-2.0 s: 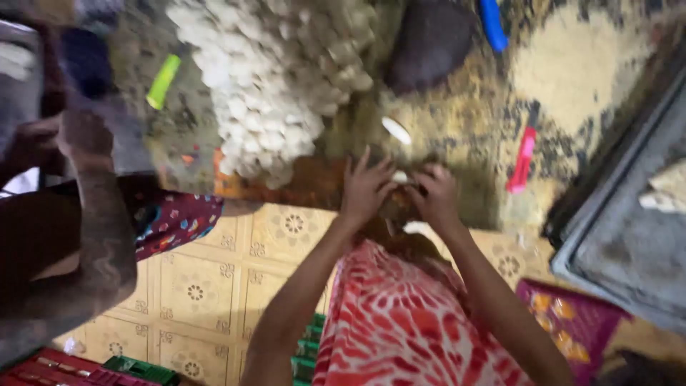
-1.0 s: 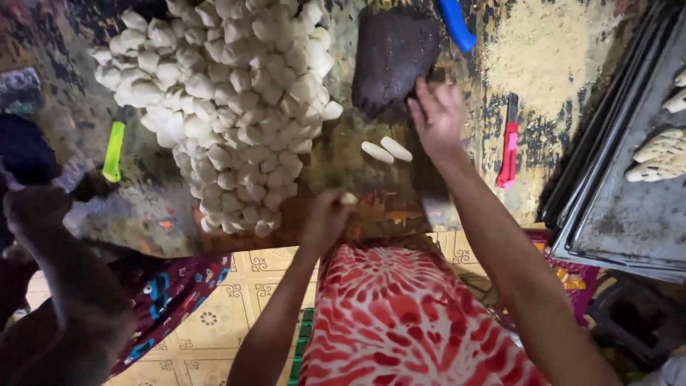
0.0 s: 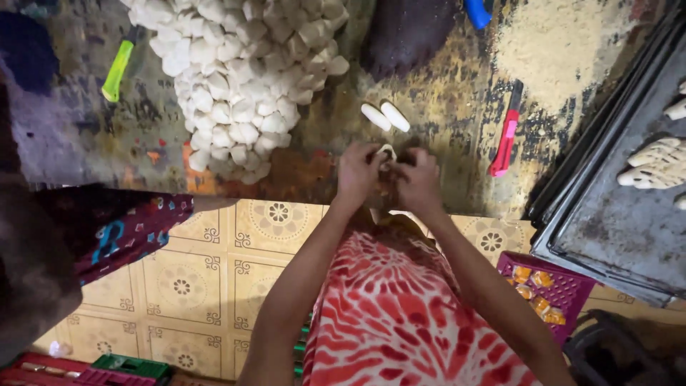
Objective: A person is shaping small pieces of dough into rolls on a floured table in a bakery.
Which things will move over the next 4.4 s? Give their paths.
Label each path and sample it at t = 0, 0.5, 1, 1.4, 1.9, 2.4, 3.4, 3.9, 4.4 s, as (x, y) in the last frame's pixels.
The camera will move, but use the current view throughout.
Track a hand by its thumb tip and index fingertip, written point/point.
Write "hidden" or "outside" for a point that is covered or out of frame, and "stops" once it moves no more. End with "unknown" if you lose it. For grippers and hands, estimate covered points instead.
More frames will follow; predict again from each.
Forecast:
small dough roll: (386, 153) (385, 155) (385, 157) (389, 162) (392, 165) (383, 160) (377, 135) stops
small dough roll: hidden hidden hidden hidden hidden hidden (339, 165) (370, 170) (372, 167)
left hand: (384, 154)/(381, 146) (383, 177)/(381, 164) (381, 161)/(378, 145) (386, 175)/(387, 153) (386, 172)/(388, 156) (365, 188)/(361, 163) (333, 172)/(333, 163) (374, 173)/(367, 168) (376, 176)/(370, 180)
right hand: (399, 174)/(390, 166) (391, 169)/(394, 160) (387, 164)/(384, 151) (402, 177)/(394, 165) (397, 173)/(396, 159) (391, 168)/(391, 162) (398, 75)/(400, 63) (404, 117)/(410, 120) (380, 195)/(377, 178)

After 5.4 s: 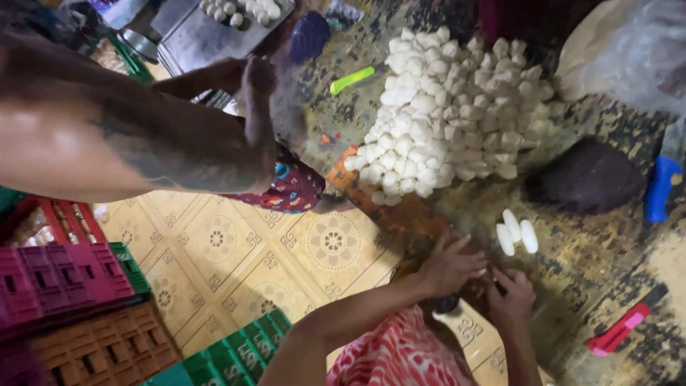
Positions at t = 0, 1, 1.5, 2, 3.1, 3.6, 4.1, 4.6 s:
small dough roll: hidden (483, 270) (479, 273) (523, 248) (521, 254) stops
small dough roll: hidden hidden hidden hidden (451, 244) (488, 267) stops
left hand: (476, 272)/(486, 263) (484, 276)/(485, 263) (480, 276)/(482, 265) (464, 270)/(477, 249) (460, 255)/(463, 236) (491, 274)/(492, 267) (483, 263)/(489, 258) (483, 271)/(484, 260)
right hand: (491, 279)/(493, 268) (489, 281)/(494, 271) (488, 279)/(494, 271) (521, 247)/(530, 248) (566, 208)/(573, 210) (508, 286)/(512, 277) (505, 282)/(501, 275) (487, 279)/(495, 276)

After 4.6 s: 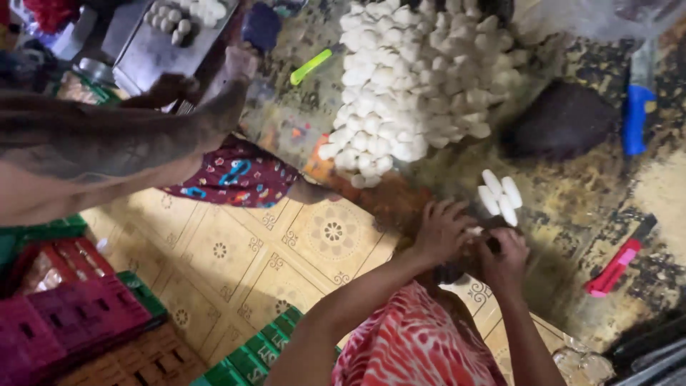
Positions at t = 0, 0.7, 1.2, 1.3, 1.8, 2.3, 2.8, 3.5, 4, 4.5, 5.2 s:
small dough roll: (476, 231) (475, 226) (469, 236) (471, 234) (480, 225) (486, 217) stops
small dough roll: hidden hidden hidden hidden hidden (380, 157) (462, 221) (476, 237) (477, 238) (467, 242) (473, 238)
left hand: (472, 233)/(473, 222) (474, 229)/(471, 218) (470, 241)/(473, 231) (476, 238)/(479, 225) (414, 210)/(425, 195) (378, 169)/(379, 161) (458, 228)/(463, 216) (473, 235)/(474, 227) (466, 245)/(483, 229) (469, 246)/(471, 234) (473, 242)/(473, 230)
right hand: (479, 240)/(486, 235) (480, 236)/(481, 226) (476, 250)/(480, 239) (477, 243)/(481, 234) (484, 234)/(490, 233) (565, 178)/(564, 183) (544, 167)/(551, 171) (484, 255)/(478, 254) (471, 245)/(477, 245) (472, 256)/(474, 244) (478, 247)/(480, 238)

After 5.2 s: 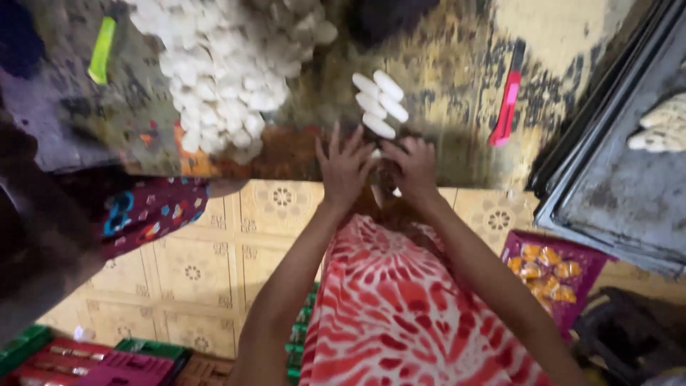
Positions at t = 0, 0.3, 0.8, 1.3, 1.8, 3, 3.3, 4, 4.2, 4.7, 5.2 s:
red utility knife: (506, 105) (506, 105) (506, 105) (511, 94) (451, 133) (398, 125) hidden hidden hidden hidden hidden
small dough roll: (375, 154) (376, 157) (395, 141) (399, 126) stops
left hand: (377, 159)/(372, 146) (377, 162)/(375, 149) (380, 146)/(382, 131) (391, 136)/(388, 106) (398, 104)/(393, 79) (389, 108)/(389, 83) (388, 114)/(389, 88) (384, 116)/(386, 95) (370, 113)/(371, 88) (371, 120)/(371, 92) (370, 119)/(369, 95)
right hand: (384, 159)/(382, 150) (388, 164)/(386, 156) (400, 151)/(406, 143) (489, 115)/(500, 113) (451, 146)/(454, 141) (389, 146)/(389, 116) (392, 180)/(392, 154) (392, 179)/(391, 144) (379, 139)/(378, 103) (384, 159)/(384, 129) (377, 170)/(377, 143)

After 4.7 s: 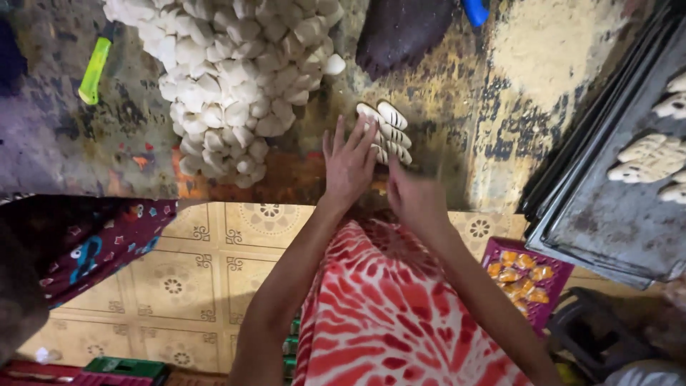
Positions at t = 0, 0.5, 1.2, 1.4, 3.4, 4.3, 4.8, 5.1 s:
red utility knife: hidden hidden hidden (452, 142) (467, 155) (467, 155) (467, 155) (493, 136)
cluster of scored dough rolls: (385, 134) (385, 134) (385, 134) (385, 134) (611, 96) (612, 219) stops
left hand: (376, 148)/(376, 123) (373, 147)/(374, 125) (367, 147)/(366, 124) (375, 162)/(369, 109) (679, 58)/(649, 57) (500, 185)/(507, 174) (256, 48)/(243, 27) (261, 38)/(243, 23)
right hand: (388, 187)/(388, 158) (381, 197)/(380, 170) (390, 207)/(393, 192) (452, 160)/(455, 150) (576, 193)/(602, 176) (523, 213)/(543, 196) (471, 167)/(490, 147) (484, 148)/(501, 130)

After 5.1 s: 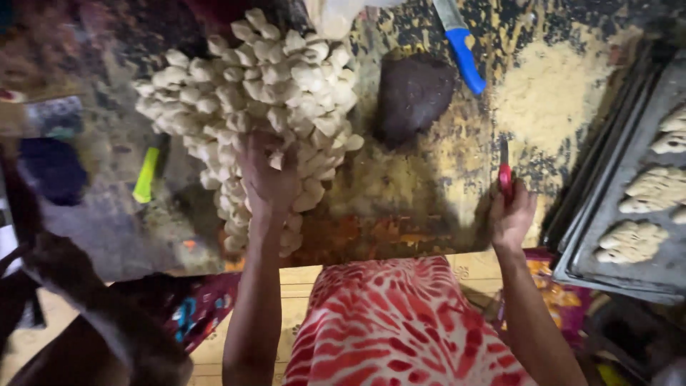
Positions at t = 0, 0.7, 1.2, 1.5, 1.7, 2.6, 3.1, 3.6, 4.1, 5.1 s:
small dough roll: (277, 160) (380, 206) (414, 202) (422, 196) (419, 197) (424, 212) (427, 212) (413, 199) (399, 186) (397, 187)
small dough piece: hidden hidden hidden hidden hidden hidden hidden hidden (361, 148) (409, 219)
left hand: (299, 150)/(285, 143) (384, 207)/(381, 201) (412, 205)/(410, 197) (421, 199)/(419, 195) (420, 200)/(413, 194) (421, 215)/(418, 201) (428, 216)/(420, 200) (423, 221)/(418, 207) (364, 161)/(358, 150) (409, 222)/(408, 223)
right hand: (498, 194)/(512, 179) (444, 116)/(446, 96) (443, 193)/(440, 190) (435, 217)/(433, 200) (429, 225)/(421, 204) (426, 211)/(424, 198) (431, 214)/(430, 201) (425, 222)/(422, 210) (408, 193)/(411, 184) (430, 221)/(425, 218)

